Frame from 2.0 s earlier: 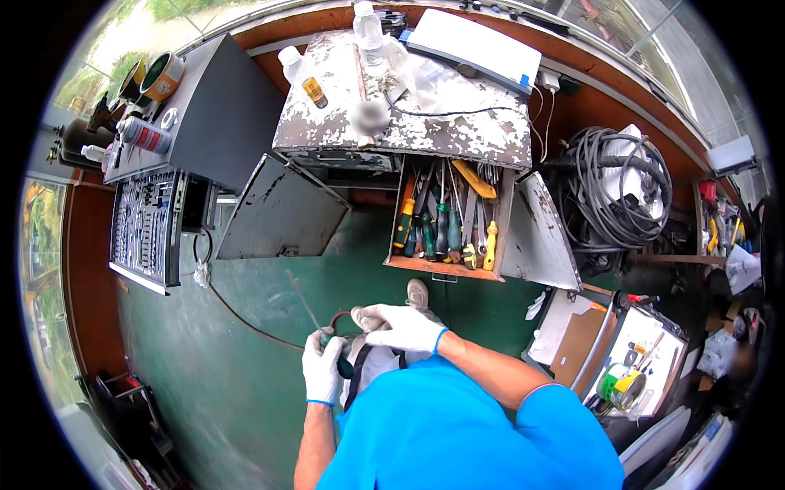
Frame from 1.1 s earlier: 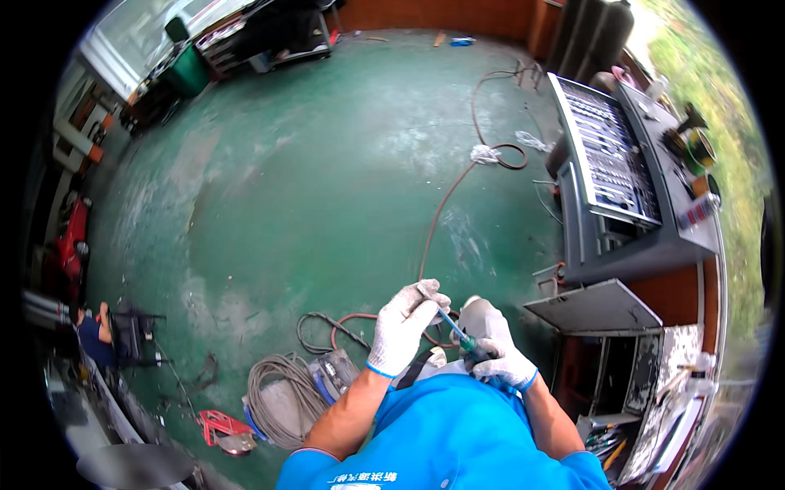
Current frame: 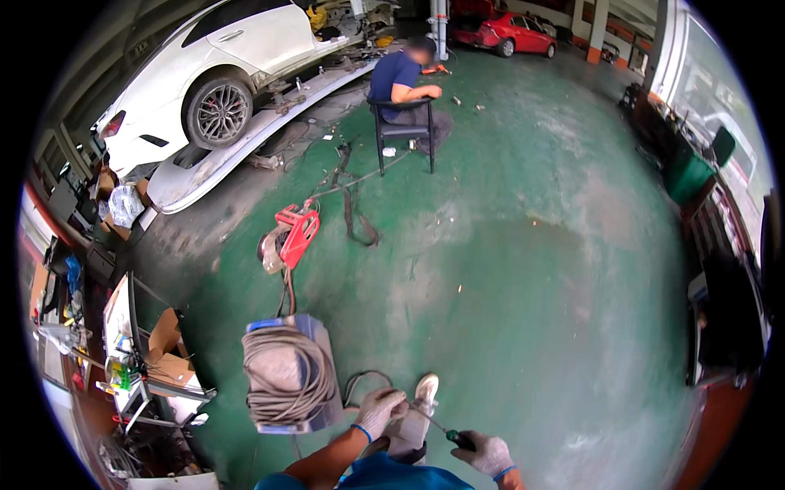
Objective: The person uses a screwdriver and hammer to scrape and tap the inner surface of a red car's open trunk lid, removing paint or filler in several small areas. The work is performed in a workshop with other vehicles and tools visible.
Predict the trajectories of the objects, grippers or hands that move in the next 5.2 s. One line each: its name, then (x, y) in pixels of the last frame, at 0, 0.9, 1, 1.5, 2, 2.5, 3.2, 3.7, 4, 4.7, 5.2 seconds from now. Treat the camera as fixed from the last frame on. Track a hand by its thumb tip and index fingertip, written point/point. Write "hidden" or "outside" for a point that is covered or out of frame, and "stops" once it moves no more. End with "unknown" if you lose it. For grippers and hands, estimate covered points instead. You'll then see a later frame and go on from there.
green-handled flathead screwdriver: (442, 429) (564, 211) (561, 201) (553, 151) (546, 122) (526, 91) (513, 65) (502, 54) (496, 49) (486, 40) (472, 33)
left hand: (401, 392)/(404, 396) (494, 222)/(492, 227) (496, 218)/(494, 223) (478, 127)/(478, 129) (486, 108)/(486, 111) (477, 87)/(475, 88) (484, 63)/(484, 65) (468, 54)/(467, 56) (468, 40)/(467, 41) (463, 47)/(462, 48) (453, 24)/(453, 25)
right hand: (454, 449)/(463, 432) (565, 220)/(565, 224) (565, 211)/(566, 214) (561, 175)/(560, 177) (545, 124)/(546, 126) (528, 92)/(528, 95) (513, 65)/(515, 68) (506, 62)/(507, 62) (500, 60)/(501, 60) (486, 41)/(487, 42) (479, 48)/(481, 49)

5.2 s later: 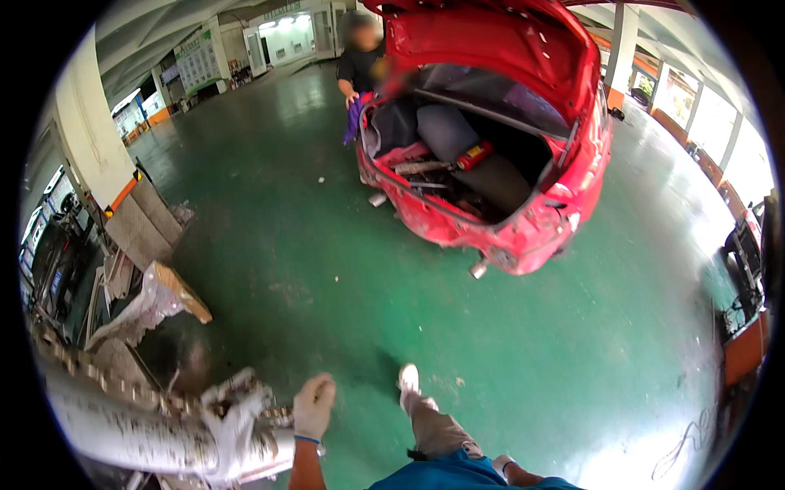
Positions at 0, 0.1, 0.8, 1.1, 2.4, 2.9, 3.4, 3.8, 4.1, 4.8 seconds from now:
green-handled flathead screwdriver: (470, 372) (454, 345) (364, 191) (371, 118) (383, 29) (381, 26) (379, 26) (379, 27) (375, 27) (359, 22)
red car trunk lid: (491, 42) (491, 42) (491, 42) (491, 42) (472, 40) (468, 33) (459, 30) (456, 27) (452, 26) (442, 27)
left hand: (331, 390)/(331, 384) (338, 363)/(335, 359) (271, 235)/(269, 238) (291, 132)/(291, 132) (381, 9)/(386, 6) stops
right hand: (489, 464)/(495, 466) (475, 434)/(482, 436) (364, 197)/(366, 201) (365, 130)/(371, 129) (369, 43)/(377, 37) (373, 38)/(380, 31) (372, 38)/(378, 31) (370, 38)/(379, 33) (364, 36)/(374, 33) (351, 24)/(363, 25)

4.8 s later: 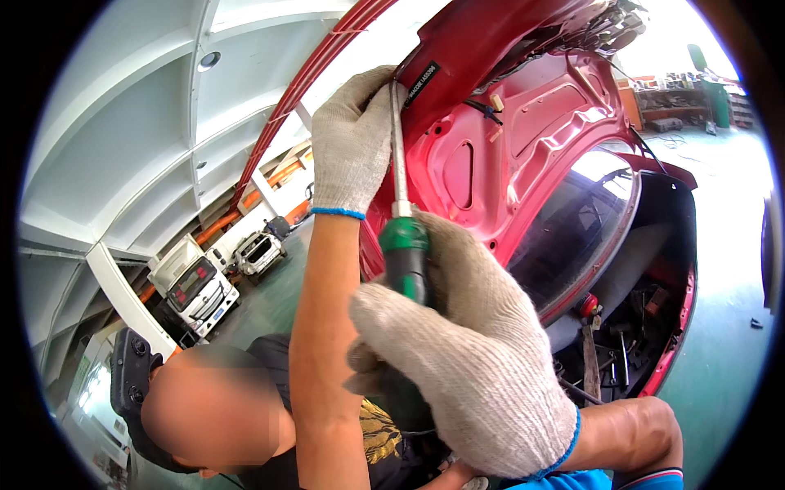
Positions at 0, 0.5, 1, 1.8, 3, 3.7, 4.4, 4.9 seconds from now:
green-handled flathead screwdriver: (402, 211) (342, 202) (456, 190) (485, 144) (488, 154) (484, 153) (474, 142) (482, 146)
red car trunk lid: (509, 116) (506, 98) (509, 108) (504, 109) (505, 105) stops
left hand: (387, 83)/(385, 71) (383, 79)/(379, 68) (381, 84)/(378, 73) (376, 87)/(378, 73) (374, 87)/(374, 65) (439, 141)/(444, 138) (443, 101)/(494, 129) (446, 103)/(496, 123)
right hand: (357, 279)/(391, 240) (274, 280)/(319, 253) (466, 291)/(455, 222) (538, 218)/(514, 158) (541, 214)/(552, 194) (541, 223)/(545, 190) (550, 221)/(551, 194) (549, 231)/(555, 205)

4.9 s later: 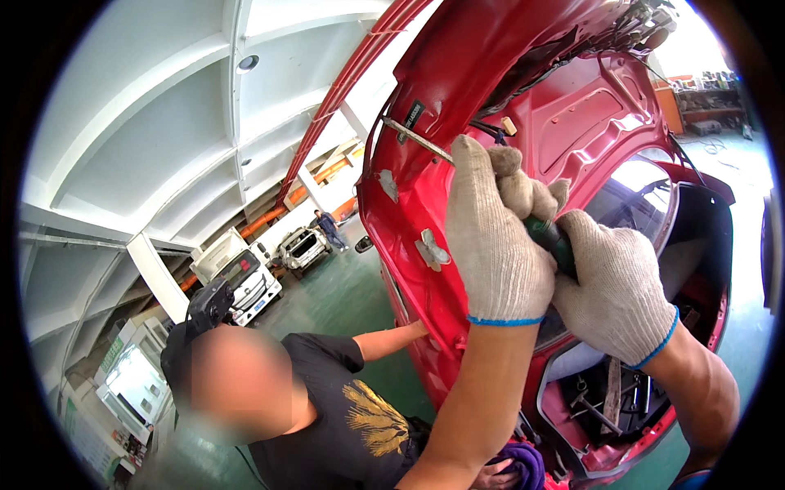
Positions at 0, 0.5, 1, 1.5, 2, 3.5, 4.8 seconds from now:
green-handled flathead screwdriver: (488, 184) (494, 198) (509, 170) (497, 197) (449, 223) (466, 225) (455, 257)
left hand: (447, 142)/(500, 161) (346, 158)/(332, 136) (367, 145)/(368, 121) (373, 138)/(373, 113) (368, 137)/(369, 108) (365, 142)/(366, 118) (363, 143)/(363, 132)
right hand: (558, 271)/(566, 244) (559, 288)/(565, 217) (587, 242)/(585, 177) (560, 282)/(559, 221) (467, 297)/(478, 250) (500, 311)/(518, 232) (486, 366)/(504, 267)

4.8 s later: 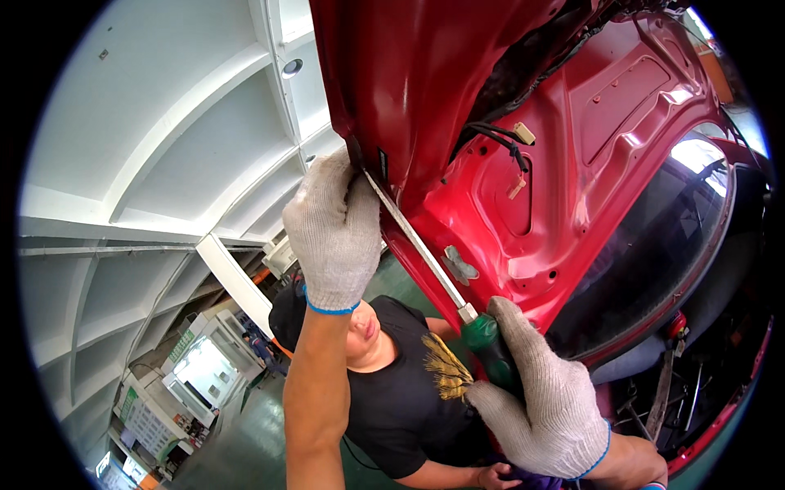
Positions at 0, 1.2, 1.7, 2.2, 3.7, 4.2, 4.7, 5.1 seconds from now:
green-handled flathead screwdriver: (450, 290) (485, 350) (498, 323) (462, 294) (478, 269) (456, 264) stops
red car trunk lid: (534, 132) (535, 146) (533, 138) (528, 138) (522, 144) (527, 139) stops
left hand: (359, 175)/(359, 161) (357, 186)/(354, 158) (351, 210)/(346, 167) (352, 181)/(356, 162) (365, 139)/(366, 152) (360, 136)/(358, 157) (364, 136)/(360, 158) (357, 139)/(357, 153)
right hand: (473, 401)/(502, 303) (532, 440)/(546, 365) (538, 399)/(547, 326) (502, 369)/(515, 299) (518, 344)/(531, 285) (491, 336)/(507, 279) (487, 334)/(500, 276) (493, 333)/(503, 269)

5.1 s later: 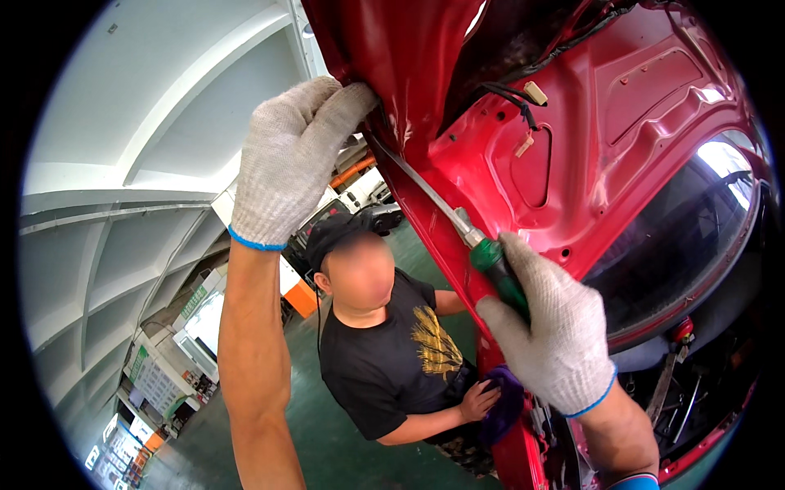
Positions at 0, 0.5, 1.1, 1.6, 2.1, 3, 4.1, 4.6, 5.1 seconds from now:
green-handled flathead screwdriver: (459, 223) (460, 229) (580, 101) hidden hidden hidden hidden hidden hidden
red car trunk lid: (546, 102) (546, 100) (546, 93) (575, 72) (564, 94) hidden (680, 446) (697, 423) hidden
left hand: (361, 92)/(363, 107) (354, 93)/(357, 109) (368, 138)/(381, 112) (394, 148)/(397, 116) (400, 164)/(406, 123) outside outside outside outside
right hand: (493, 307)/(511, 240) (498, 322)/(511, 253) (661, 181)/(642, 111) unknown

